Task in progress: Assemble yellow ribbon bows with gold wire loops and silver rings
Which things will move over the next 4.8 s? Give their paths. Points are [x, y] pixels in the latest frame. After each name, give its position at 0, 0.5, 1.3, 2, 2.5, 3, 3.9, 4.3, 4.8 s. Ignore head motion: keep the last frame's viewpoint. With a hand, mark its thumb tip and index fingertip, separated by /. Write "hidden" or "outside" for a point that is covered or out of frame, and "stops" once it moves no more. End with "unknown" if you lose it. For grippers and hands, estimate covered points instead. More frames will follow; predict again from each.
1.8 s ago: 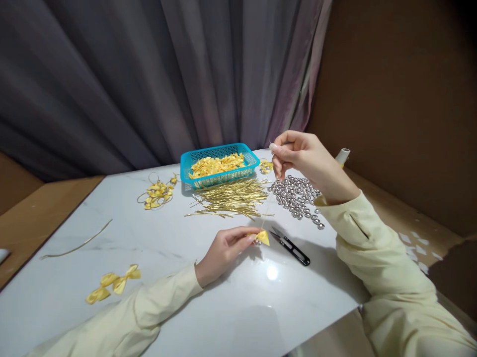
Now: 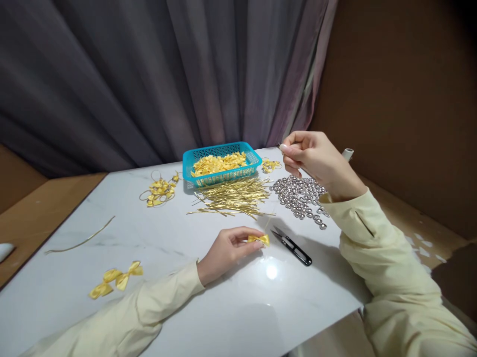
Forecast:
yellow ribbon bow: [259, 239] [255, 234] [254, 239] [261, 239] [264, 243] [265, 249] stops
needle with thin thread: [279, 147] [284, 171] [277, 191] [270, 219] [265, 233] stops
left hand: [263, 245]/[264, 238] [261, 241]/[259, 232] [256, 243]/[258, 238] [258, 236]/[262, 243] [260, 238]/[264, 246] [261, 241]/[267, 250] [259, 241]/[267, 248] [259, 241]/[267, 245] [259, 240]/[266, 249]
right hand: [278, 148]/[291, 152] [287, 171]/[290, 171] [285, 194]/[281, 196] [283, 210]/[278, 225] [279, 221]/[276, 237] [291, 226]/[291, 236] [286, 224]/[289, 235] [282, 224]/[288, 235] [281, 224]/[285, 238]

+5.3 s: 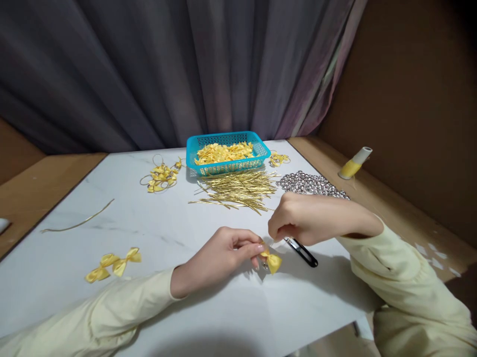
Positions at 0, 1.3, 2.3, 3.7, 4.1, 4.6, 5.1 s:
yellow ribbon bow: [270, 258] [270, 257] [266, 261] [265, 252] [257, 238] [257, 238] [255, 235]
small silver bell: [265, 267] [265, 266] [261, 270] hidden [244, 248] hidden hidden
needle with thin thread: [271, 242] [271, 241] [264, 245] [267, 236] [262, 223] [260, 221] [256, 223]
left hand: [264, 247]/[269, 261] [263, 246]/[269, 258] [264, 246]/[263, 262] [263, 243]/[265, 251] [256, 227]/[258, 237] [253, 231]/[257, 236] [252, 228]/[255, 232]
right hand: [290, 230]/[297, 245] [288, 231]/[296, 245] [278, 231]/[271, 249] [277, 225]/[273, 243] [269, 218]/[270, 224] [265, 217]/[271, 224] [262, 222]/[264, 230]

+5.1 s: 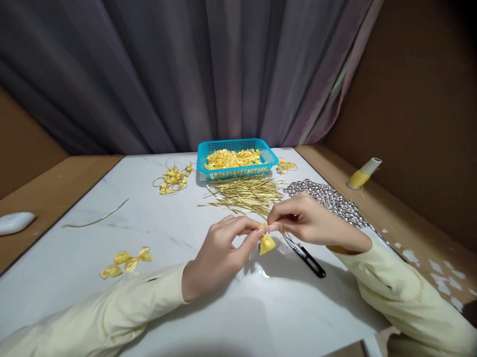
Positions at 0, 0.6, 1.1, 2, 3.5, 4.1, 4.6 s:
yellow ribbon bow: [266, 239] [271, 233] [283, 203] [269, 194] [272, 190] [277, 195] [277, 197]
needle with thin thread: [267, 228] [273, 219] [273, 216] [271, 209] [278, 209] [279, 214] [278, 212]
left hand: [264, 232]/[267, 236] [274, 226]/[274, 235] [278, 195]/[283, 203] [261, 194]/[264, 194] [267, 188]/[270, 187] [271, 193]/[279, 191] [271, 195]/[279, 201]
right hand: [273, 227]/[275, 235] [273, 221]/[280, 226] [294, 195]/[291, 203] [278, 208]/[273, 215] [277, 204]/[273, 207] [272, 201]/[271, 215] [275, 204]/[268, 210]

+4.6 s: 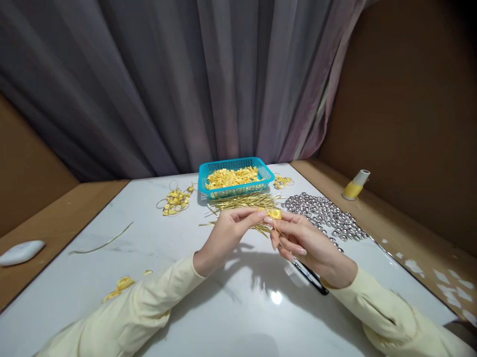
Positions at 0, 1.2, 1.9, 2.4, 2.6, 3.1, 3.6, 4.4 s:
yellow ribbon bow: [273, 213] [275, 216] [275, 218] [273, 217] [269, 207] [271, 207] [272, 208] [265, 200]
left hand: [267, 212]/[275, 218] [267, 214]/[273, 212] [267, 217]/[269, 222] [263, 214]/[265, 219] [261, 205]/[260, 208] [266, 207]/[270, 206] [264, 212]/[266, 213] [257, 204]/[259, 203]
right hand: [271, 220]/[266, 226] [269, 225]/[267, 231] [268, 228]/[267, 230] [266, 228]/[266, 231] [267, 226]/[267, 231] [269, 219]/[265, 226] [267, 223]/[268, 234] [272, 213]/[269, 217]

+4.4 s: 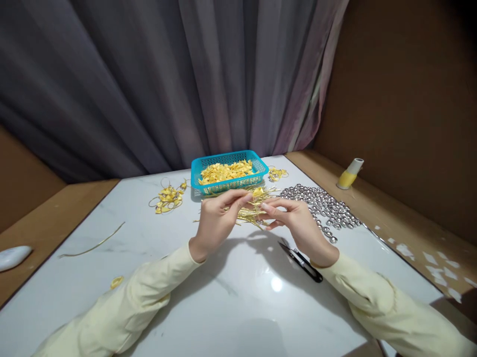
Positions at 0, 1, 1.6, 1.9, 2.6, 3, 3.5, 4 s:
right hand: [264, 206]/[261, 211] [271, 205]/[275, 213] [278, 203]/[281, 209] [281, 202]/[284, 208] [293, 196]/[299, 202] [286, 198]/[292, 204] [288, 195]/[301, 204] [270, 203]/[275, 207]

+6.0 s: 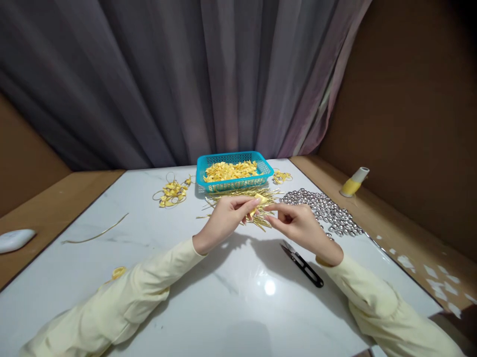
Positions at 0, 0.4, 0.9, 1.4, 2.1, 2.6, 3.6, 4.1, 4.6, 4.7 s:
left hand: [261, 201]/[260, 217] [262, 203]/[260, 219] [261, 203]/[253, 220] [258, 200]/[259, 210] [257, 203]/[258, 212] [255, 200]/[257, 208] [256, 202]/[259, 209] [254, 200]/[259, 205] [258, 207]/[262, 209] [257, 207]/[261, 208]
right hand: [269, 217]/[264, 215] [264, 219]/[257, 218] [262, 223]/[266, 225] [265, 218]/[262, 214] [270, 215]/[272, 223] [271, 214]/[271, 214] [262, 217]/[263, 217] [262, 215]/[265, 216] [257, 218]/[258, 227] [258, 219]/[262, 225]

